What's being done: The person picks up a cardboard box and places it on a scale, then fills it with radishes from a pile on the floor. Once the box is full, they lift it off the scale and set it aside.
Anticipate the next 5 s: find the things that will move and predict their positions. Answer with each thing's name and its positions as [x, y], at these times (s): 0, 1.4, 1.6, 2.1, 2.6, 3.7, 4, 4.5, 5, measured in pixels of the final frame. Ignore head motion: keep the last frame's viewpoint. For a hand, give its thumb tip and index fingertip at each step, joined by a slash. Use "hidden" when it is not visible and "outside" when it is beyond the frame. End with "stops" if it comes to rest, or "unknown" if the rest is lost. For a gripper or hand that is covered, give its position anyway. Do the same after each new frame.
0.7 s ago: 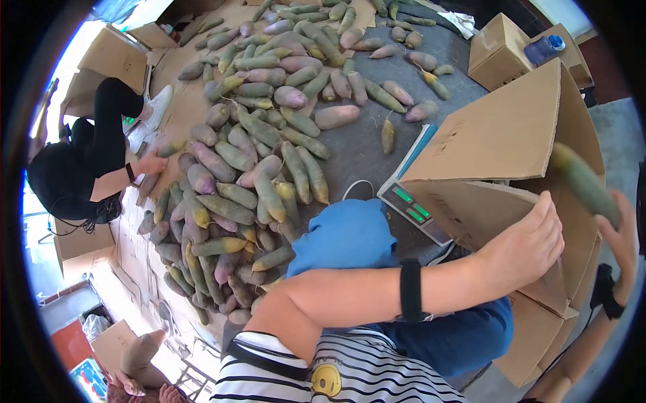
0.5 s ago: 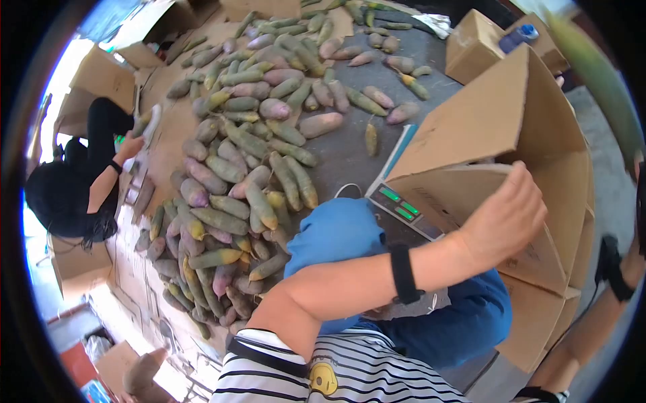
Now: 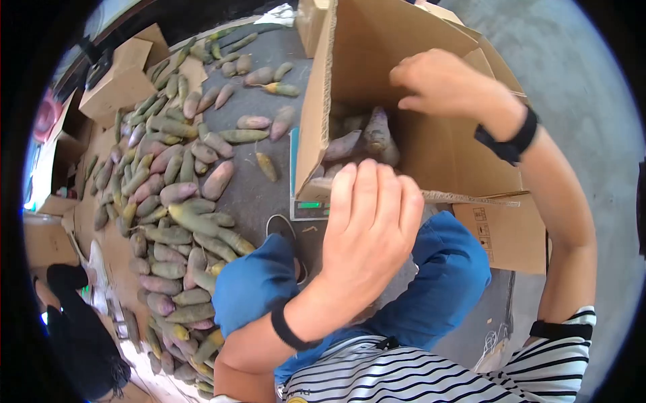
purple-brown radish: hidden [116, 214] [191, 176] stops
large open cardboard box: [404, 131] [402, 110] [406, 110] [379, 112] stops
left hand: [395, 204]/[397, 183] [393, 179]/[404, 146] [395, 182]/[409, 144] [360, 153]/[320, 101] [394, 160]/[348, 106] [414, 170]/[398, 131] [412, 172]/[399, 132] [412, 175]/[400, 136] [410, 159]/[391, 107]

